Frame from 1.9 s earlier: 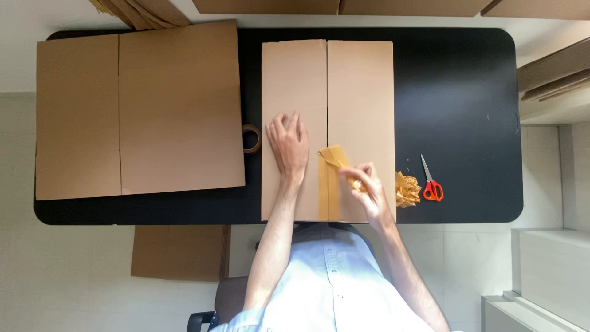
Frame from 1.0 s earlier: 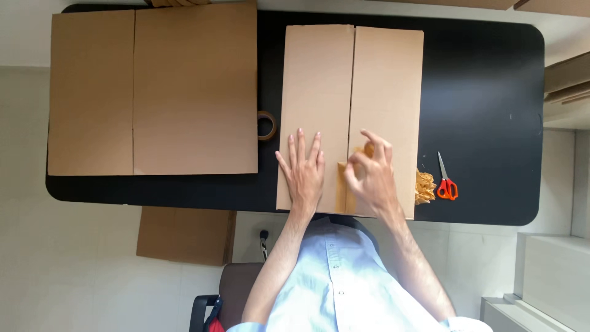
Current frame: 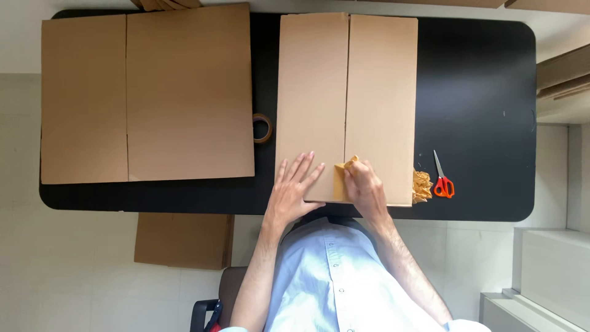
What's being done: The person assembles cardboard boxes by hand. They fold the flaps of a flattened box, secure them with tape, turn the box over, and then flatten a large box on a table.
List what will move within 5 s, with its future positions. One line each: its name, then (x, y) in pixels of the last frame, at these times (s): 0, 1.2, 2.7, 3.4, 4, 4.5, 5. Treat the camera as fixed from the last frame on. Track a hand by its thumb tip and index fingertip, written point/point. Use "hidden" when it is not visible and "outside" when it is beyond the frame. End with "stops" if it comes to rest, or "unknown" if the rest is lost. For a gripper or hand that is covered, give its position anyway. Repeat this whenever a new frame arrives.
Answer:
strip of brown packing tape: (343, 173) (344, 180) (342, 178) (344, 184) (338, 197) (340, 202) (339, 205)
left hand: (327, 206)/(326, 165) (326, 201)/(324, 159) (327, 200)/(325, 159) (324, 195)/(331, 162) stops
right hand: (345, 173)/(350, 168) (346, 176)/(357, 171) (334, 187)/(344, 156) (344, 189)/(344, 189) (339, 207)/(343, 212) (339, 215)/(342, 221) (340, 223)/(344, 230)

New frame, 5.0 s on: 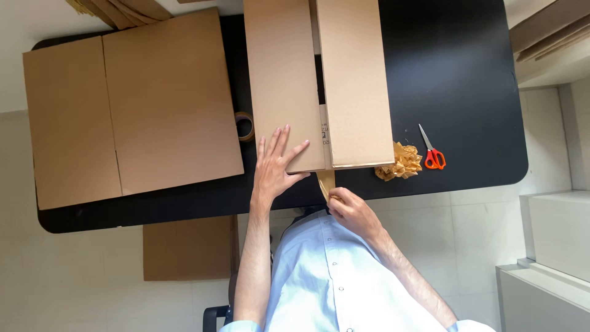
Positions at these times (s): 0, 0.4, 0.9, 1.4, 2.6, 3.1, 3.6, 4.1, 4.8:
cardboard box: (319, 79) (320, 80) (321, 78) (324, 73) (322, 72) (322, 70) (340, 89) (341, 79) (335, 41)
strip of brown packing tape: (326, 184) (330, 187) (397, 181) (398, 147) hidden hidden hidden hidden hidden
strip of brown packing tape: hidden hidden hidden hidden hidden hidden (334, 182) (340, 161) (339, 116)
left hand: (311, 175)/(309, 142) (312, 176)/(310, 141) (313, 174)/(311, 140) (314, 174)/(312, 140) (293, 170)/(284, 146) (290, 179)/(263, 153) (279, 170)/(247, 135) (264, 125)/(230, 79) (257, 122)/(239, 91)
right hand: (330, 203)/(334, 209) (338, 209)/(341, 214) (396, 188)/(402, 188) (405, 147)/(398, 147) (385, 149)/(395, 121) (398, 149)/(393, 129) (441, 132)/(431, 99) (435, 116)/(446, 59) (427, 105)/(428, 69)

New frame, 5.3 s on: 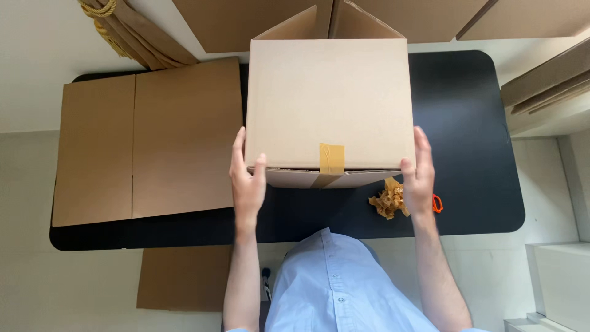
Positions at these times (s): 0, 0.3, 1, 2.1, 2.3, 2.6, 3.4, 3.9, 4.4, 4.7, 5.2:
strip of brown packing tape: (331, 163) (330, 163) (323, 169) (329, 168) (328, 169) (327, 169) (323, 178) (331, 174) (329, 185) (326, 185) (325, 189)
left hand: (262, 158)/(244, 129) (301, 141)/(304, 117) (298, 146)/(302, 115) (298, 146)/(302, 116) (297, 146)/(301, 116) (297, 145)/(301, 116) (299, 142)/(301, 116) (322, 184)/(320, 147) (317, 177)/(320, 149) stops
right hand: (406, 157)/(416, 128) (344, 155)/(332, 138) (322, 150)/(317, 145) (330, 145)/(319, 136) (321, 149)/(321, 145) (323, 152)/(323, 150) (331, 176)/(324, 165) (343, 171)/(336, 163) (339, 186)/(331, 179) (329, 188)/(328, 183) (325, 191)/(324, 189)

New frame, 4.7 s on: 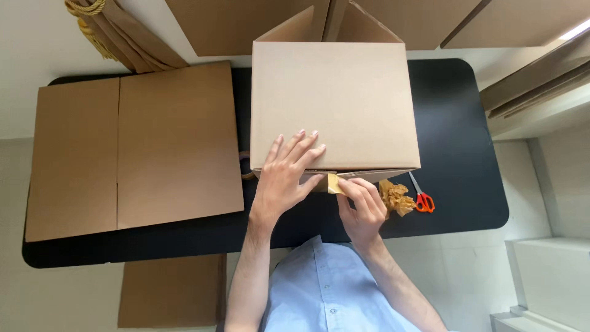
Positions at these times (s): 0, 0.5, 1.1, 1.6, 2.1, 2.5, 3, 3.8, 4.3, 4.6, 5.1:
cardboard box: (333, 105) (335, 104) (333, 105) (334, 105) (333, 106) (338, 102) (328, 99) (346, 136) (330, 136) (319, 146) (322, 147)
strip of brown packing tape: (333, 184) (332, 188) (330, 194) (337, 187) (340, 190) (351, 179) (337, 171) (349, 143) (330, 136) (319, 147) (322, 151)
left hand: (325, 175)/(327, 148) (325, 176)/(326, 149) (322, 177)/(324, 148) (321, 177)/(324, 149) (293, 182)/(239, 164) (280, 181)/(254, 163) (276, 178)/(254, 166) (274, 138)/(255, 131) (275, 116)/(250, 109) (286, 126)/(257, 109) (310, 139)/(308, 119)
right hand: (336, 187)/(336, 181) (332, 190)/(332, 187) (334, 202)/(328, 201) (345, 196)/(357, 186) (351, 195)/(351, 199) (365, 181)/(366, 182) (361, 169)/(363, 170) (383, 97)/(385, 97) (354, 82)/(356, 78) (335, 89)/(350, 75) (331, 102)/(332, 94)

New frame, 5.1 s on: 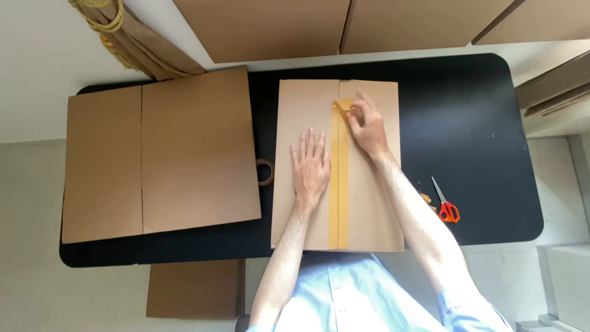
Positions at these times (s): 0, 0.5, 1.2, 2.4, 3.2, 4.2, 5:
strip of brown packing tape: (339, 166) (336, 172) (335, 175) (335, 189) (336, 208) (337, 214) (336, 217)
left hand: (327, 155)/(324, 134) (324, 154)/(320, 132) (322, 153)/(319, 132) (320, 152)/(319, 133) (317, 152)/(318, 133) (344, 270)/(335, 219) (337, 236)/(319, 197)
right hand: (349, 115)/(350, 107) (344, 120)/(340, 117) (335, 128)/(344, 124) (326, 163)/(349, 131) (342, 189)/(349, 189) (337, 187)/(340, 185) (334, 198)/(335, 196)

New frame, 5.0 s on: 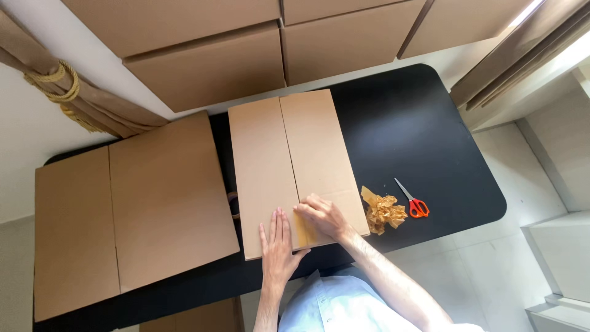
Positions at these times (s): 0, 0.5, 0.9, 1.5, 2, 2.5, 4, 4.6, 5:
cardboard box: (294, 172) (289, 160) (284, 158) stops
strip of brown packing tape: (303, 228) (304, 212) (300, 233) (304, 220) (302, 221) (302, 220) (311, 240) (369, 234) (385, 206)
left hand: (312, 249)/(284, 212) (310, 232)/(285, 201) (300, 232)/(278, 201) (308, 234)/(282, 199) (308, 235)/(282, 200) (310, 237)/(283, 199) (298, 237)/(284, 198) stops
right hand: (298, 211)/(299, 209) (305, 228)/(308, 228) (299, 255)/(306, 257) (307, 228)/(321, 230) (297, 219)/(301, 210) (293, 239)/(296, 220) (319, 254)/(310, 249) (362, 240)/(362, 233) (383, 213)/(379, 204)

